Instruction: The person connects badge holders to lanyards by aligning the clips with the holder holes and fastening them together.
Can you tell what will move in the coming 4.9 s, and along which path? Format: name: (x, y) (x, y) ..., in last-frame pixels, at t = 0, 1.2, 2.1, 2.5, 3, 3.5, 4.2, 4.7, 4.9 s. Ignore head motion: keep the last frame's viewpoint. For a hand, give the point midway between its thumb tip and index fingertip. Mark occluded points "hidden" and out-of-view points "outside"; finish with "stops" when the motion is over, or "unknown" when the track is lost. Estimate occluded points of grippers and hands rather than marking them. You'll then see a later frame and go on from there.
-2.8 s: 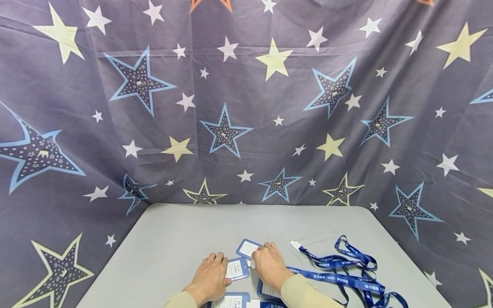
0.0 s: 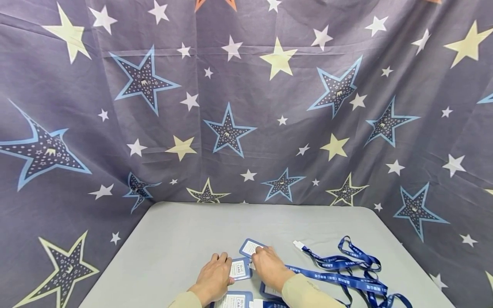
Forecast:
blue lanyard with white clip: (337, 277) (340, 279) (341, 283) (342, 283) (353, 281) stops
right hand: (251, 262) (248, 263) (250, 266) (250, 266) (256, 255) (263, 254) (266, 250) (268, 248) (269, 248)

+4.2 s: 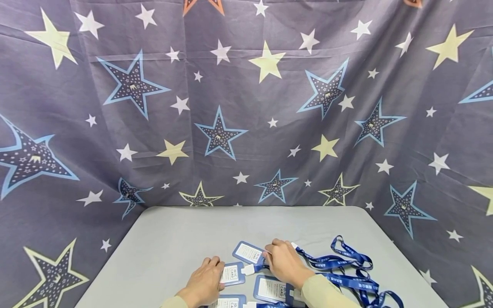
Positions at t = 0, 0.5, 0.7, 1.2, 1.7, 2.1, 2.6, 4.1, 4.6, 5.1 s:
left hand: (219, 274) (218, 274) (218, 273) (219, 269) (222, 270) (228, 272) (231, 273) unknown
right hand: (258, 252) (261, 250) (262, 250) (265, 250) (269, 252) (274, 252) (282, 249) (287, 247) stops

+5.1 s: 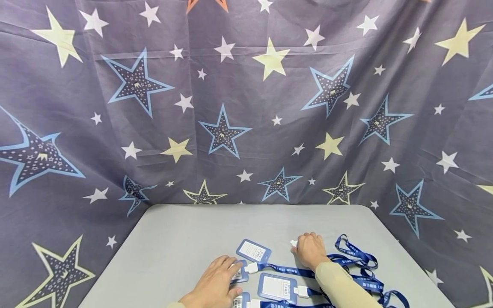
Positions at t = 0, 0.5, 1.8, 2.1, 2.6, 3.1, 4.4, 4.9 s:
left hand: (237, 274) (236, 274) (238, 267) (238, 265) (240, 260) (241, 255) (245, 246) (246, 245)
right hand: (290, 247) (291, 248) (290, 248) (289, 249) (287, 250) (286, 252) (283, 253) (282, 254)

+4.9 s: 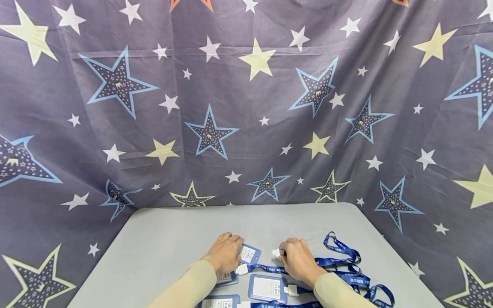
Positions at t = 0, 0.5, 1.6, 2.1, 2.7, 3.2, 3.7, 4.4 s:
right hand: (272, 254) (272, 254) (271, 254) (269, 254) (267, 254) (265, 254) (263, 256) (260, 258)

